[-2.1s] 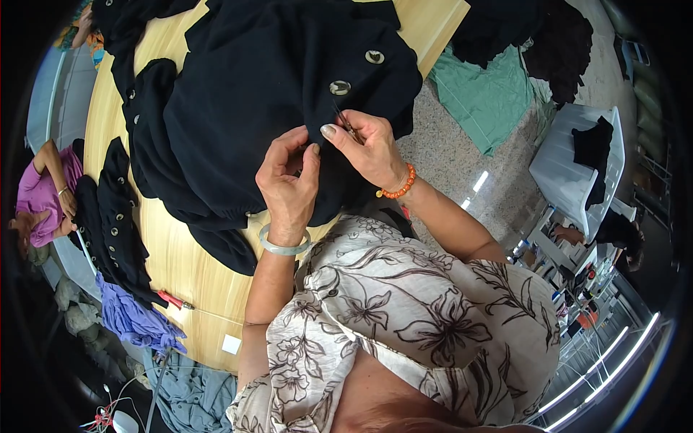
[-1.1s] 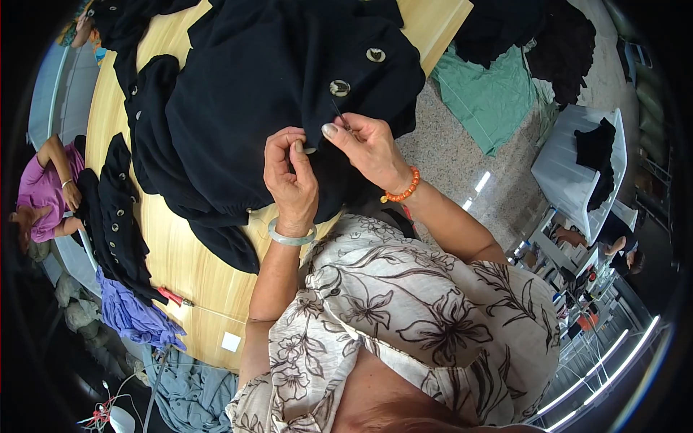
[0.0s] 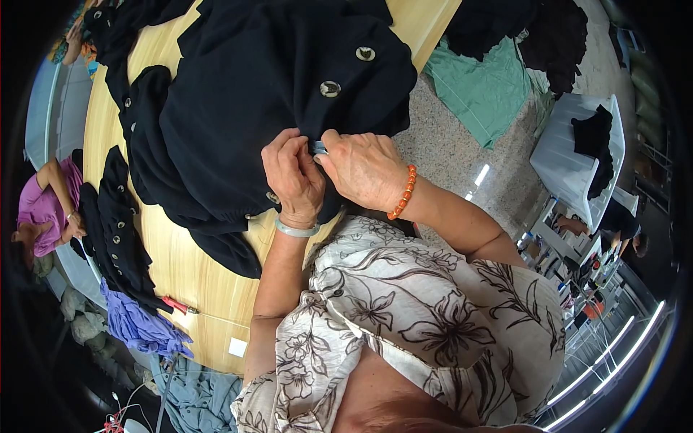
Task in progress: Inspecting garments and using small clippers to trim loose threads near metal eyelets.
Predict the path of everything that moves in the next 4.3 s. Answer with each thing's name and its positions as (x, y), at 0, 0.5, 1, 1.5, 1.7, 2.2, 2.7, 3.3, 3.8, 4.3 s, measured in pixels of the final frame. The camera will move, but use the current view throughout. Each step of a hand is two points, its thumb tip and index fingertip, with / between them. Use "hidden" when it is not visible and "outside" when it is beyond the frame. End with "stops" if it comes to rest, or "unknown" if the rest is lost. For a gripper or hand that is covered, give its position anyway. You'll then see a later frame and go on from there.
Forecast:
black buttoned cardigan: (279, 103) (275, 105) (276, 96) (275, 99) (268, 103) (270, 116) (271, 108) stops
small thread clippers: (321, 148) (318, 159) (375, 88) (375, 100) (375, 108) (331, 154) (341, 136) (333, 166) (296, 172) (294, 172)
left hand: (302, 143)/(303, 137) (308, 177)/(310, 174) (313, 150)/(295, 136) (312, 152)/(283, 126) (295, 161)/(287, 146) (294, 186)/(266, 163) (294, 163)/(289, 154) (274, 169)/(274, 167) (275, 169)/(273, 169) (286, 176)/(284, 177)
right hand: (323, 158)/(339, 151) (324, 169)/(336, 161) (359, 80)/(349, 107) (338, 109)/(352, 123) (334, 121)/(354, 138) (303, 159)/(317, 169) (314, 148)/(322, 164) (320, 184)/(329, 159) (303, 183)/(320, 174) (302, 182)/(316, 175)

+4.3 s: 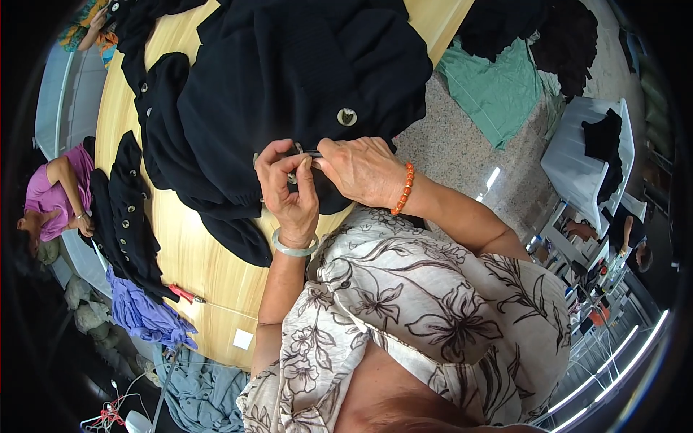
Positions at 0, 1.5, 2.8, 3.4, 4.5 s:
black buttoned cardigan: (295, 92) (300, 86) (285, 79) stops
small thread clippers: (313, 155) (388, 96) (361, 72) (351, 77) (360, 80)
left hand: (306, 157)/(304, 158) (341, 182)/(326, 171) (323, 136)/(320, 122) (303, 129)/(305, 123) (319, 135)/(317, 127)
right hand: (321, 165)/(335, 159) (367, 96)/(368, 103) (344, 83)/(348, 99) (333, 87)/(342, 105) (343, 86)/(349, 108)

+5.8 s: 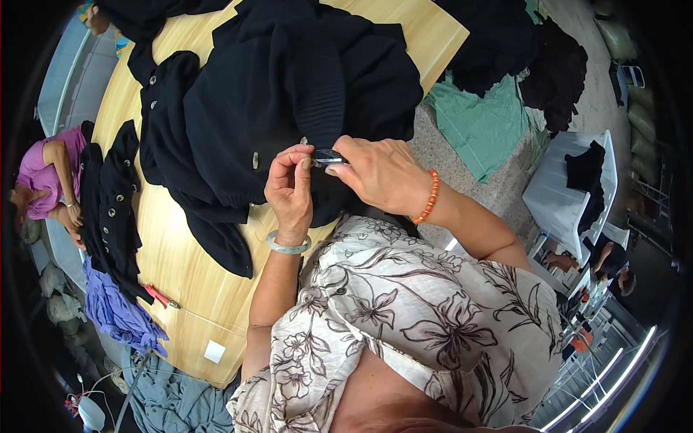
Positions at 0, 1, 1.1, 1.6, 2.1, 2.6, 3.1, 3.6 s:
black buttoned cardigan: (295, 100) (297, 106) (295, 107) (295, 107) (283, 99) (271, 97) (280, 102) (282, 101)
small thread clippers: (329, 158) (324, 164) (342, 158) (326, 173) (395, 69) (298, 144) (351, 119) (360, 123)
left hand: (307, 159)/(306, 155) (301, 165)/(305, 162) (286, 183)/(289, 184) (283, 194)/(251, 174) (261, 189)/(253, 176) (208, 198)/(198, 188) (232, 219)/(224, 211) (238, 214)/(230, 205)
right hand: (335, 168)/(349, 155) (329, 170)/(341, 162) (341, 166)/(356, 157) (323, 169)/(307, 147) (365, 77)/(359, 65) (300, 152)/(275, 122) (361, 110)/(343, 108) (367, 124)/(355, 114)

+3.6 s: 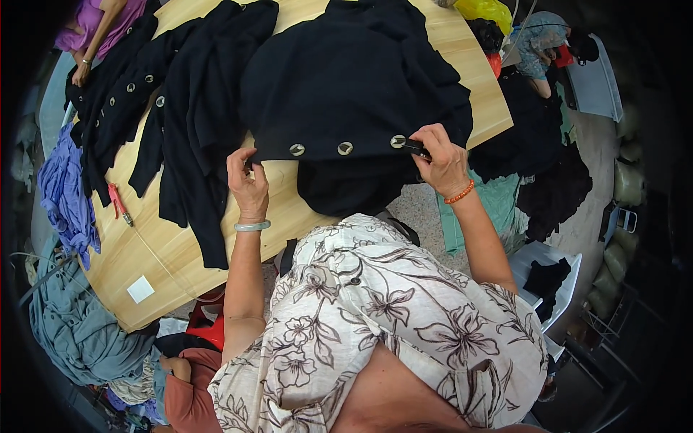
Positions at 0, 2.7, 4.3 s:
black buttoned cardigan: (352, 92) (284, 151) (371, 59)
small thread clippers: (415, 147) hidden (376, 107)
left hand: (254, 163)/(253, 151) (109, 149)/(80, 106) (297, 130)/(314, 93)

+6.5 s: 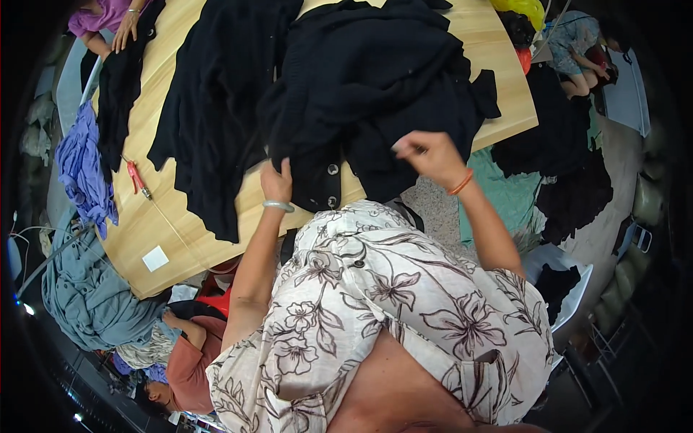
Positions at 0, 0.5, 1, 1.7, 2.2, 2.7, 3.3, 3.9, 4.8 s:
black buttoned cardigan: (357, 87) (373, 86) (348, 83) (398, 88) (386, 117) (410, 106) (397, 98) (399, 97) (402, 91)
small thread clippers: (412, 150) (402, 165) (405, 125) (559, 107) (541, 112) (533, 115) (502, 115) (497, 130) (402, 120)
left hand: (291, 162)/(275, 154) (367, 173)/(367, 161) (270, 136)/(266, 115) (341, 95)/(336, 78) (381, 113)/(382, 109) (306, 145)/(301, 141) (303, 89)/(302, 77) (395, 121)/(378, 96) (382, 113)/(379, 114)
right hand: (399, 148)/(398, 147) (374, 193)/(364, 121) (360, 120)/(368, 97) (553, 70)/(535, 59) (405, 127)/(417, 66) (504, 102)/(506, 113) (482, 109)/(487, 119) (477, 119)/(483, 115) (404, 132)/(414, 126)

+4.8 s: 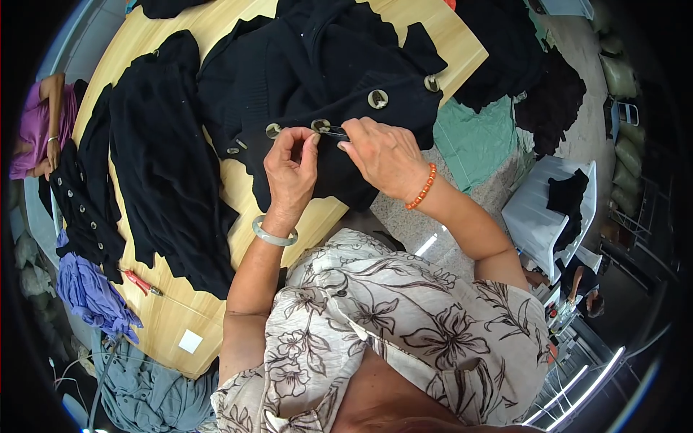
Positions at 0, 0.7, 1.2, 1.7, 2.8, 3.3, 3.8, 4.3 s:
black buttoned cardigan: (323, 103) (320, 97) (316, 93) (314, 91) (314, 98) (317, 98) (315, 101) (322, 90)
small thread clippers: (337, 133) (353, 115) (321, 118) (335, 121) (362, 151) (339, 138) (323, 135) (400, 133)
left hand: (314, 136)/(312, 137) (336, 192)/(318, 196) (310, 128)/(307, 107) (316, 126)/(315, 108) (312, 133)/(314, 131) (313, 141)/(313, 136) (316, 141)/(314, 138) (352, 118)/(349, 98)
right hand: (345, 145)/(353, 133) (343, 126)/(359, 112) (331, 124)/(334, 108) (334, 127)/(333, 104) (352, 163)/(361, 155) (327, 148)/(339, 153) (325, 143)/(336, 138) (386, 141)/(397, 139)

